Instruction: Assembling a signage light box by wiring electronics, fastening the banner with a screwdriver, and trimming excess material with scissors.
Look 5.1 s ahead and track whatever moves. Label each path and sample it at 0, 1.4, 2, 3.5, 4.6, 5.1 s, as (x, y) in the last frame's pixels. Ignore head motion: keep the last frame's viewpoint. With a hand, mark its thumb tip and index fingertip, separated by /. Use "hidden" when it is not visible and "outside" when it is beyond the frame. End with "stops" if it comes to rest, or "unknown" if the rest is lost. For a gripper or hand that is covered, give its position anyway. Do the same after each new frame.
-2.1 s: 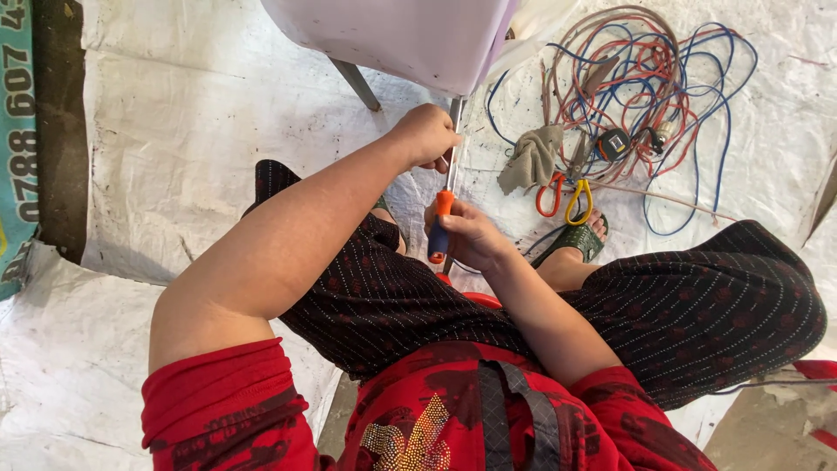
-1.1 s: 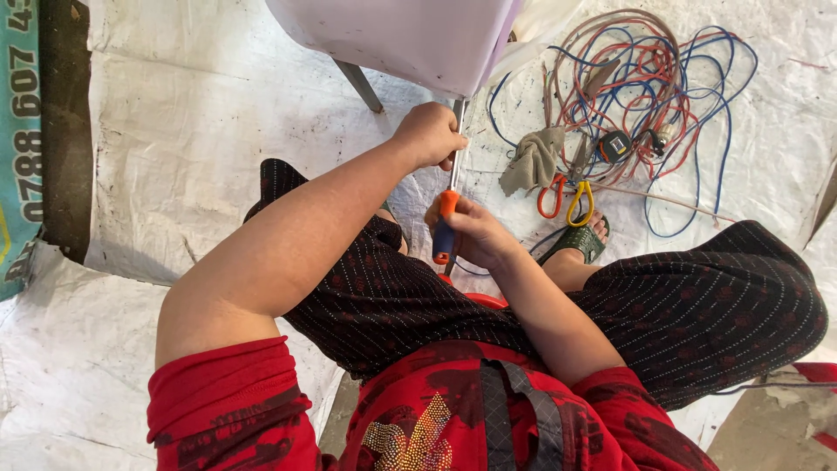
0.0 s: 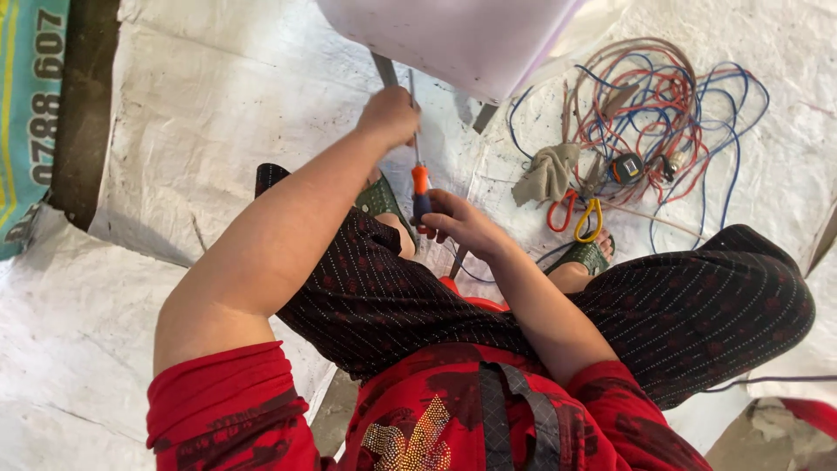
orange and blue screwdriver: (420, 174) (388, 156) (383, 157) (367, 159) (356, 170) (362, 167)
left hand: (417, 121)/(417, 129) (381, 108)/(384, 94) (378, 106)/(381, 97) (391, 101)/(381, 101) (378, 99)/(372, 103) (380, 97)/(377, 104)
right hand: (425, 220)/(420, 201) (395, 205)/(391, 185) (392, 207)/(379, 185) (357, 191)/(357, 188) (359, 191)/(337, 181) (356, 193)/(340, 182)

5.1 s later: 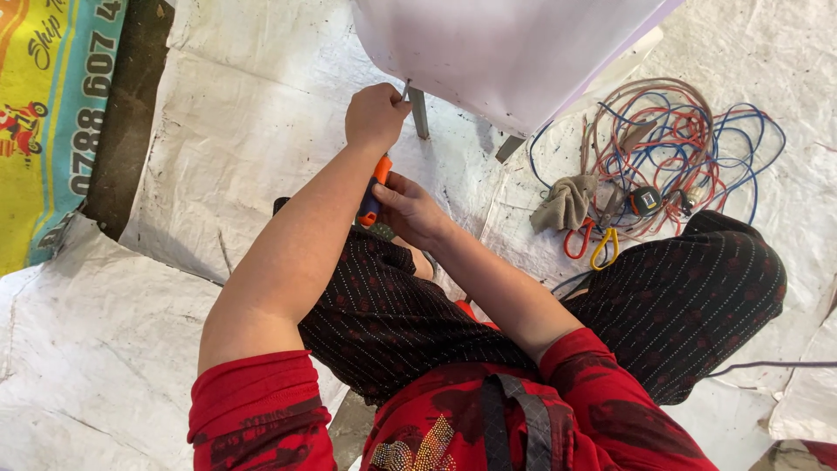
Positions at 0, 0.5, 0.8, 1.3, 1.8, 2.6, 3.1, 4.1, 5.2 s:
orange and blue screwdriver: (383, 167) (388, 171) (400, 187) (449, 180) (529, 176) (555, 196) (543, 200) (524, 202) (531, 190)
left hand: (404, 105)/(400, 112) (406, 108)/(402, 102) (416, 92)/(425, 101) (503, 69)/(510, 58) (593, 40)/outside (621, 37)/(639, 9) (623, 28)/(641, 15) (595, 39)/(605, 26) (593, 41)/(601, 73)
right hand: (378, 188)/(363, 179) (378, 203)/(369, 193) (396, 226)/(381, 207) (428, 224)/(419, 185) (502, 236)/(485, 182) (538, 265)/(501, 205) (541, 279)/(494, 237) (517, 274)/(476, 232) (554, 257)/(500, 203)

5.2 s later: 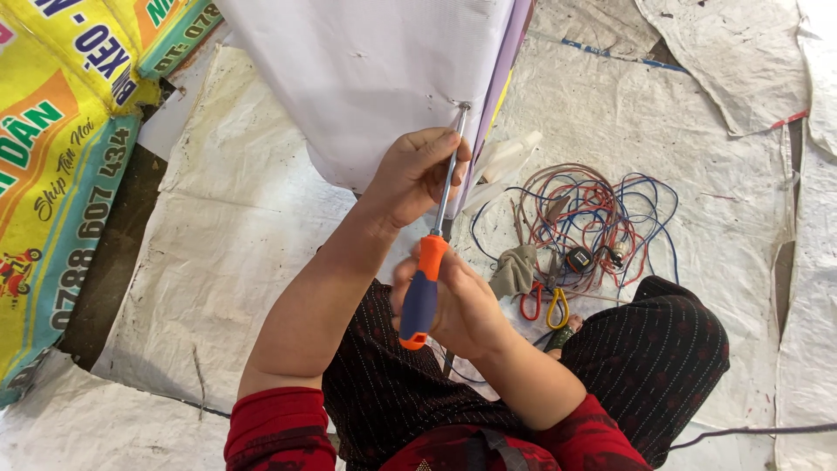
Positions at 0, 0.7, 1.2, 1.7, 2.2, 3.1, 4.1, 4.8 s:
orange and blue screwdriver: (435, 235) (447, 234) (440, 232) (451, 236) (454, 237) (452, 239) (450, 239) (444, 240)
left hand: (451, 135)/(464, 152) (452, 131)/(467, 153) (450, 135)/(459, 153) (457, 140)/(465, 157) (453, 145)/(470, 157) (462, 150)/(464, 167) (454, 150)/(463, 160) (454, 154)/(452, 162)
right hand: (457, 277)/(415, 249) (453, 296)/(416, 272) (450, 296)/(418, 277) (467, 296)/(425, 282) (475, 277)/(416, 269) (455, 264)/(426, 270) (456, 264)/(441, 264) (460, 258)/(424, 267)

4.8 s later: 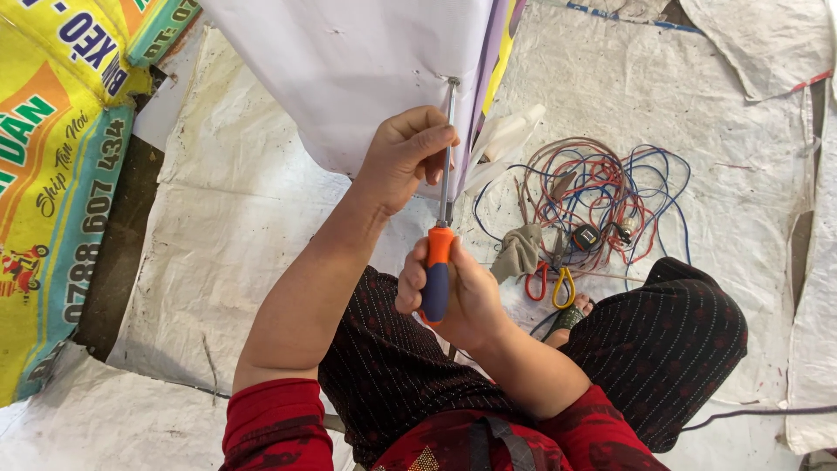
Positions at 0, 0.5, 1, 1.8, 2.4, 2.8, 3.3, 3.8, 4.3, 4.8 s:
orange and blue screwdriver: (443, 222) (463, 220) (470, 206) (462, 198) (469, 230) (465, 229) (516, 212) (501, 249) (530, 252) (585, 247)
left hand: (450, 132)/(449, 140) (436, 117)/(442, 103) (422, 105)/(413, 63) (434, 115)/(434, 75) (472, 235)/(493, 214) (384, 265)/(402, 265) (416, 346)/(432, 379) (469, 264)/(472, 228) (454, 293)/(452, 267) (456, 288)/(451, 267)
right hand: (460, 241)/(424, 252) (450, 246)/(427, 236) (462, 230)/(439, 225) (447, 228)/(427, 224) (425, 247)/(420, 250) (432, 242)/(430, 249) (482, 226)/(480, 231) (476, 263)/(477, 259) (504, 270)/(513, 269) (538, 283)/(553, 281)

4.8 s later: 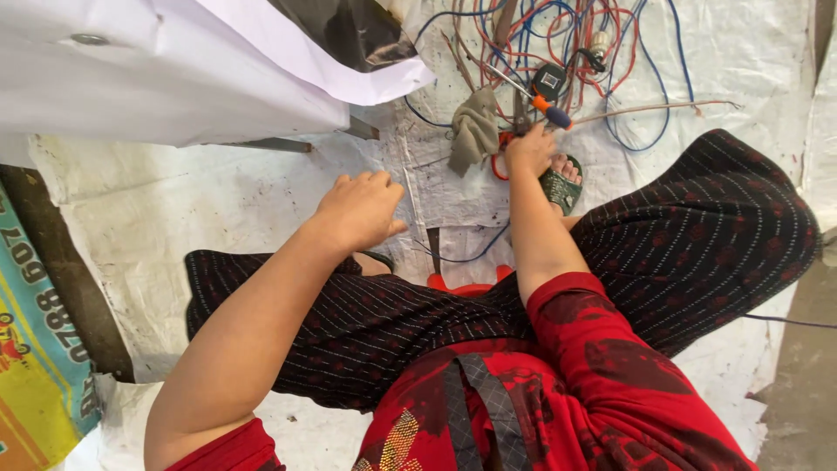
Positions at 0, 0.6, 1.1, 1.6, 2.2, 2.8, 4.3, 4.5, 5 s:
scissors with red and yellow handles: (513, 141) (497, 152) (501, 176) (505, 195) (502, 178) (508, 155) (524, 129) (525, 122) (529, 119)
printed vinyl banner with white border: (314, 55) (303, 37) (347, 46) (360, 55) (367, 58) (381, 65) (381, 58) (377, 52) (377, 53)
left hand: (402, 225)/(390, 201) (392, 74)/(388, 90) (421, 95)/(419, 96) (429, 98)/(424, 96) (431, 104)/(428, 104) (448, 121)/(442, 117) (449, 138)/(446, 149) (448, 141)/(444, 152) (453, 147)/(449, 162)
right hand: (518, 138)/(534, 129) (477, 171)/(512, 143) (474, 162)/(477, 154) (470, 195)/(478, 143) (475, 164)/(474, 139) (467, 148)/(475, 118) (476, 116)/(465, 116) (478, 108)/(467, 108) (488, 97)/(469, 111)

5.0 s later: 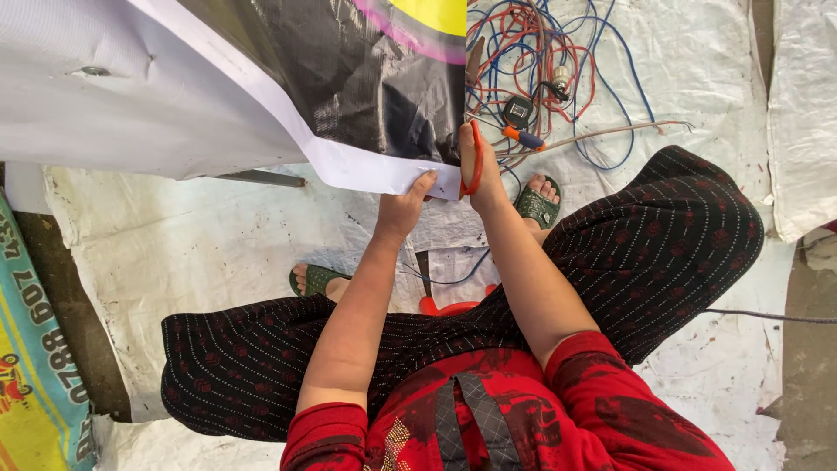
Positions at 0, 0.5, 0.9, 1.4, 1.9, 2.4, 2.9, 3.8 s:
right hand: (468, 125)/(454, 139) (475, 129)/(456, 128) (466, 113)/(458, 115) (471, 117)/(460, 139) (461, 115)/(455, 125) (463, 112)/(456, 126) (461, 111)/(452, 128) (465, 93)/(450, 112)

